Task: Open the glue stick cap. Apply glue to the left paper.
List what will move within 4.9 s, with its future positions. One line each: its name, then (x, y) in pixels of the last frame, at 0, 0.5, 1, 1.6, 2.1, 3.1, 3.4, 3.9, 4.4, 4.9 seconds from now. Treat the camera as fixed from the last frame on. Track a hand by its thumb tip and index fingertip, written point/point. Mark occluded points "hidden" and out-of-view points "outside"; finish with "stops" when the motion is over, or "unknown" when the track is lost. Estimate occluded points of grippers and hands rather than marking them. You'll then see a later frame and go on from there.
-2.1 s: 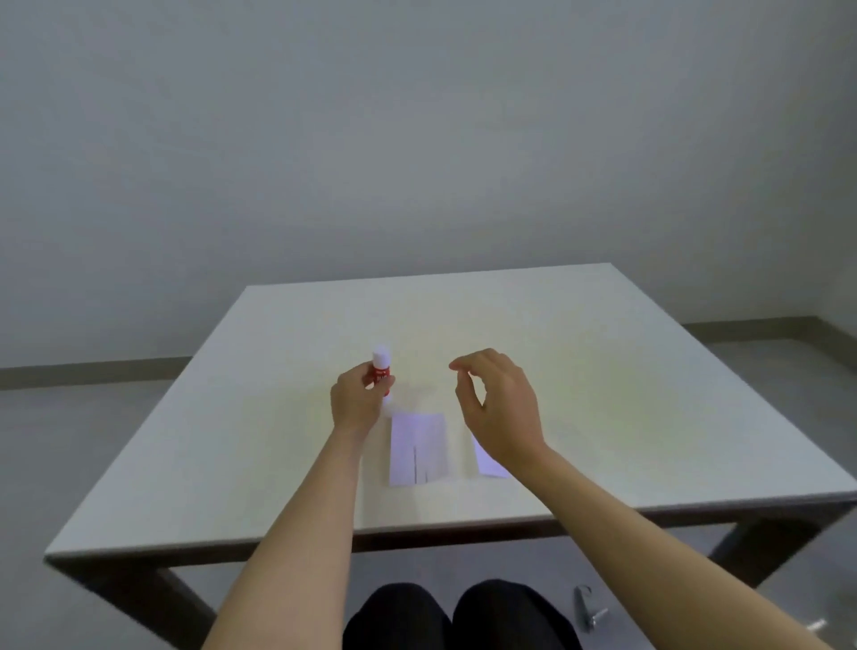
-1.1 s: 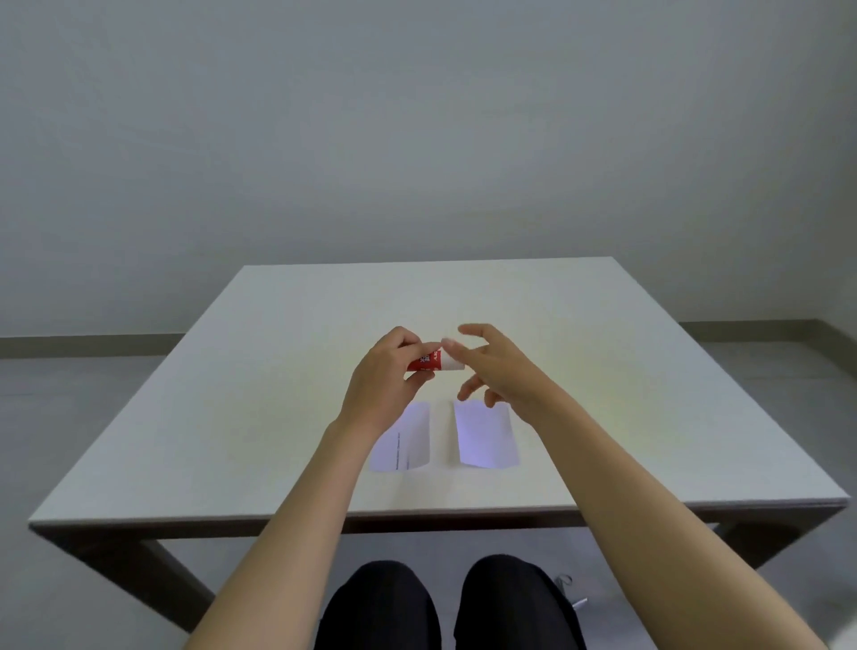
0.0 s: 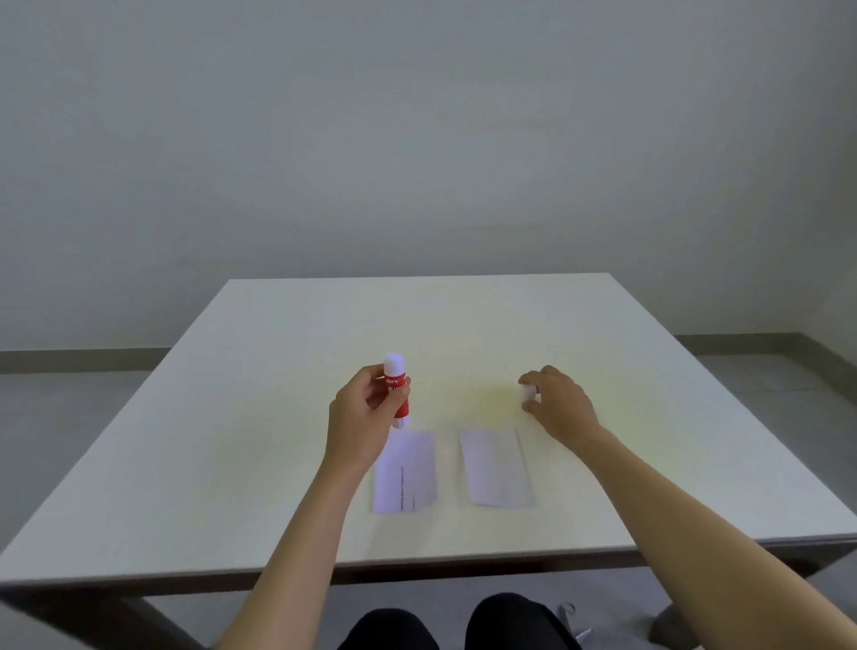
red and white glue stick: (396, 390) (418, 396) (424, 372) (436, 383) (430, 384) (451, 403) (428, 426) (414, 436) (427, 432) (430, 446)
left hand: (404, 383)/(406, 383) (422, 388)/(419, 376) (424, 361)/(412, 368) (437, 370)/(424, 382) (431, 371)/(420, 381) (374, 442)/(369, 391) (396, 487)/(391, 413) (394, 501)/(394, 424) stops
right hand: (529, 402)/(523, 385) (527, 409)/(521, 385) (445, 392)/(440, 381) (465, 379)/(455, 408) (459, 380)/(450, 417) (462, 392)/(462, 401) (438, 416)/(433, 415) (405, 436)/(405, 436) (418, 434)/(418, 438) (424, 449)/(422, 457)

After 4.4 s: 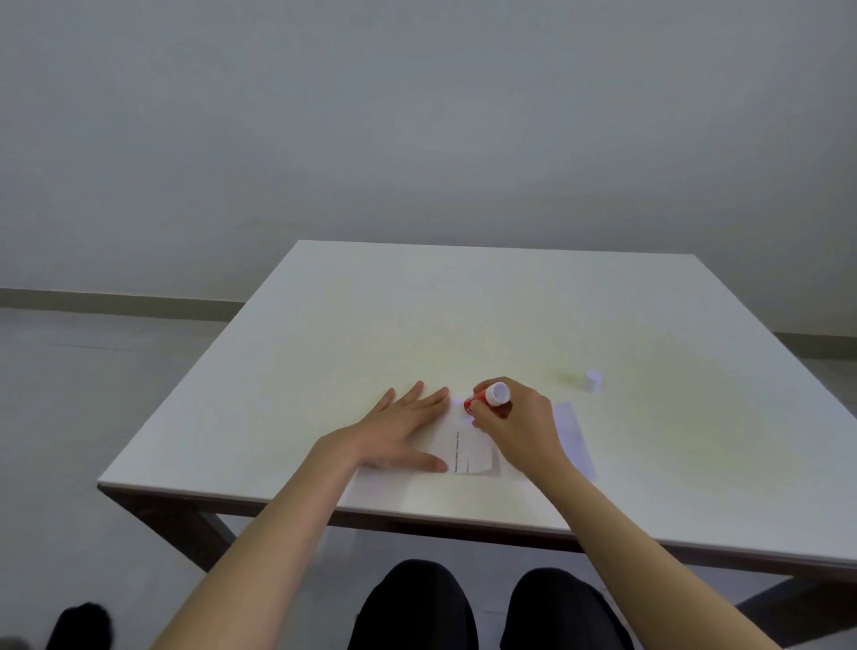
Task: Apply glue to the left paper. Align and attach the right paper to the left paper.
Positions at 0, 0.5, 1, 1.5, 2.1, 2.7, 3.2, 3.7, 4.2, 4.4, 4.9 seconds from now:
red and white glue stick: (486, 401) (489, 415) (506, 428) (503, 399) (472, 421) (506, 430) (539, 365) (419, 314) (407, 345) stops
white paper slip with printed lines: (462, 440) (462, 440) (462, 440) (462, 440) (462, 440) (462, 440) (462, 440) (462, 440) (462, 440) (479, 419) (474, 415)
left hand: (448, 463)/(451, 389) (448, 465)/(449, 389) (448, 464)/(449, 389) (447, 464)/(448, 390) (447, 465)/(448, 389) (447, 465)/(447, 390) (490, 390)/(489, 353) (427, 314)/(429, 331) (411, 345)/(413, 361) (406, 347)/(409, 361) (406, 366)/(356, 344)
right hand: (477, 402)/(476, 406) (483, 417)/(480, 424) (504, 428)/(501, 439) (501, 400)/(494, 410) (470, 425)/(466, 430) (504, 428)/(497, 436) (550, 371)/(529, 371) (464, 439)/(461, 418) (429, 504)/(449, 485) (440, 477)/(444, 477) (450, 454)/(447, 446)

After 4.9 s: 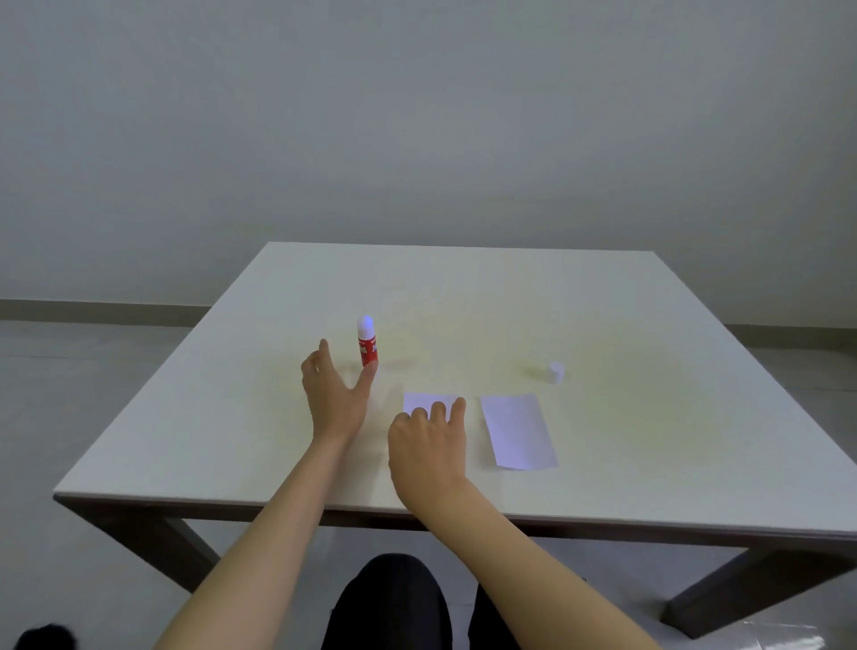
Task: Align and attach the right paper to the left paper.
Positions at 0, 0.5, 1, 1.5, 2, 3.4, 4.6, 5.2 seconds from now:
white paper slip with printed lines: (430, 405) (429, 409) (443, 394) (460, 385) (528, 370) (529, 428) (522, 430) (521, 432)
left hand: (373, 363)/(324, 343) (399, 420)/(391, 433) (424, 414)/(413, 426) (467, 382)/(455, 401) (490, 375)/(492, 380) (488, 426)/(489, 439) (485, 429)/(482, 441) (490, 427)/(496, 385)
right hand: (417, 448)/(414, 440) (407, 456)/(417, 458) (416, 408)/(433, 420) (489, 388)/(481, 401) (547, 385)/(551, 395) (553, 435)/(559, 446) (553, 441)/(563, 452) (542, 439)/(554, 425)

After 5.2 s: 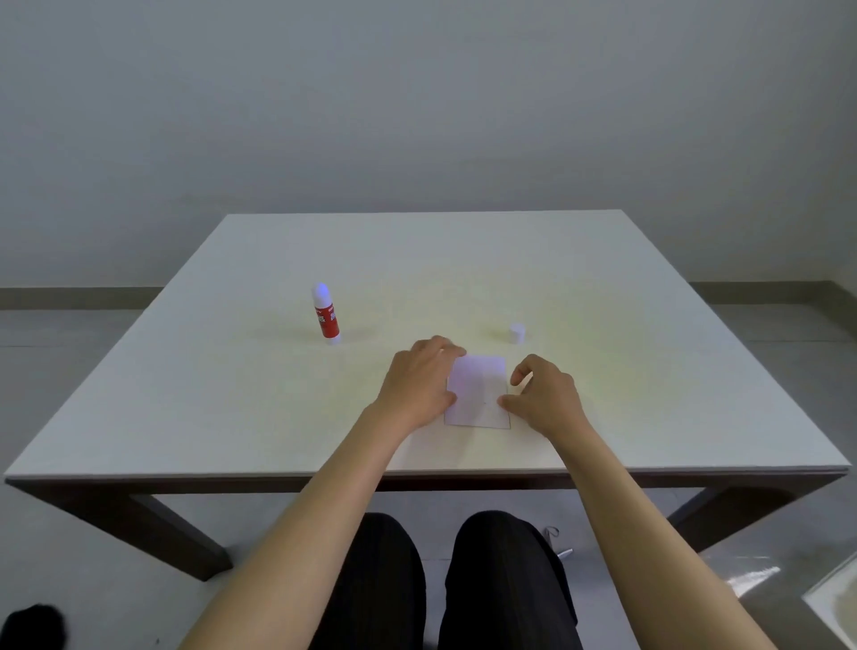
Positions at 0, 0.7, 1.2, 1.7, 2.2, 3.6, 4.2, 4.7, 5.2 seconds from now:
white paper slip with printed lines: (478, 391) (432, 393) (443, 388) (440, 391) (419, 389) (408, 389) stops
left hand: (451, 390)/(457, 349) (418, 412)/(417, 356) (425, 408)/(424, 356) (427, 410)/(428, 356) (412, 407)/(413, 355) (414, 413)/(413, 355) (415, 413)/(413, 354) (416, 418)/(412, 354) (411, 412)/(406, 348)
right hand: (502, 399)/(513, 384) (457, 391)/(459, 352) (511, 406)/(513, 338) (498, 400)/(498, 329) (473, 394)/(477, 330) (425, 400)/(423, 359) (431, 391)/(425, 348) (431, 396)/(426, 352) (421, 427)/(404, 378)

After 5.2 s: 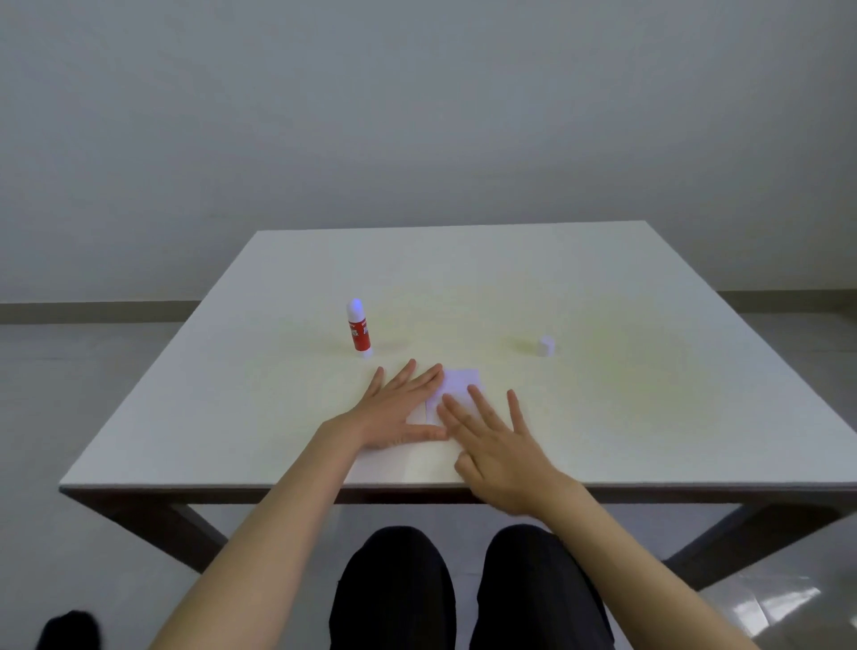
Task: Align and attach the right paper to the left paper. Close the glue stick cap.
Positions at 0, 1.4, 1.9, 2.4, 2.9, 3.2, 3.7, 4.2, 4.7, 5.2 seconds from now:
red and white glue stick: (359, 328) (359, 328) (359, 328) (359, 328) (365, 332) (373, 337) (441, 322) (456, 341) stops
left hand: (448, 430)/(441, 366) (451, 438)/(447, 372) (452, 434)/(436, 363) (345, 350)/(358, 351) (373, 333)/(373, 338) (375, 325)/(377, 351) (437, 310)/(443, 304) (460, 326)/(446, 331) (454, 320)/(440, 323) (454, 322)/(445, 330)
right hand: (460, 446)/(442, 396) (434, 465)/(438, 402) (462, 428)/(467, 373) (559, 365)/(575, 338) (542, 373)/(557, 347) (526, 387)/(540, 351) (465, 332)/(432, 347) (468, 371)/(480, 350) (474, 373)/(483, 365) (473, 367)/(479, 364)

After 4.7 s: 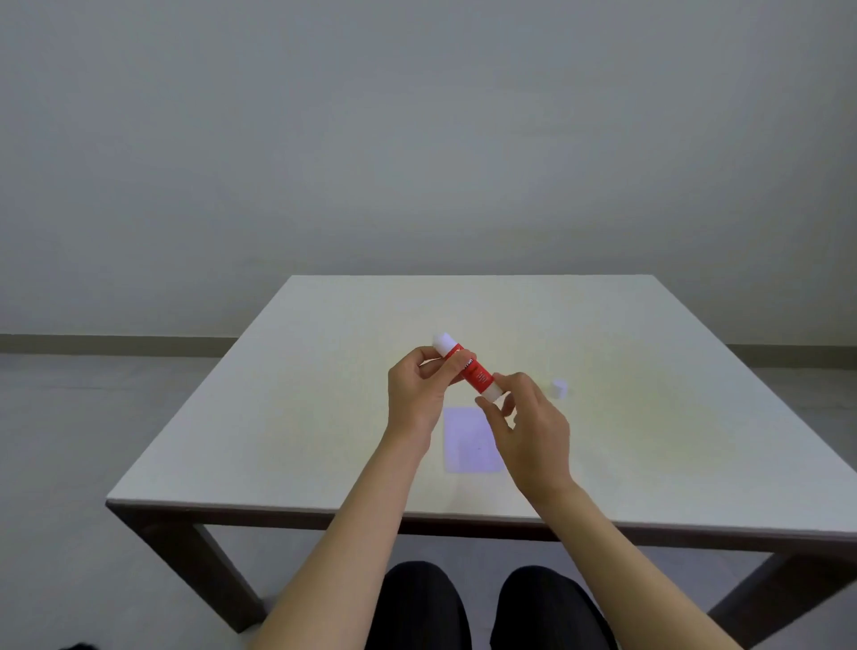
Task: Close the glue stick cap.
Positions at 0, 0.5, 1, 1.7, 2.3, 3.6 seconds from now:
red and white glue stick: (469, 367) (472, 371) (472, 369) (459, 386) (465, 390) (411, 373)
white glue stick cap: (558, 389) (558, 389) (558, 389) (552, 392) (489, 381) (410, 356)
left hand: (468, 352)/(456, 355) (469, 355)/(460, 362) (469, 354)/(464, 362) (477, 391)/(474, 375) (485, 391)/(475, 380) (430, 368)/(393, 354)
right hand: (486, 402)/(495, 395) (485, 396)/(491, 393) (491, 389)/(496, 391) (560, 396)/(548, 378) (491, 379)/(483, 371) (524, 416)/(517, 428)

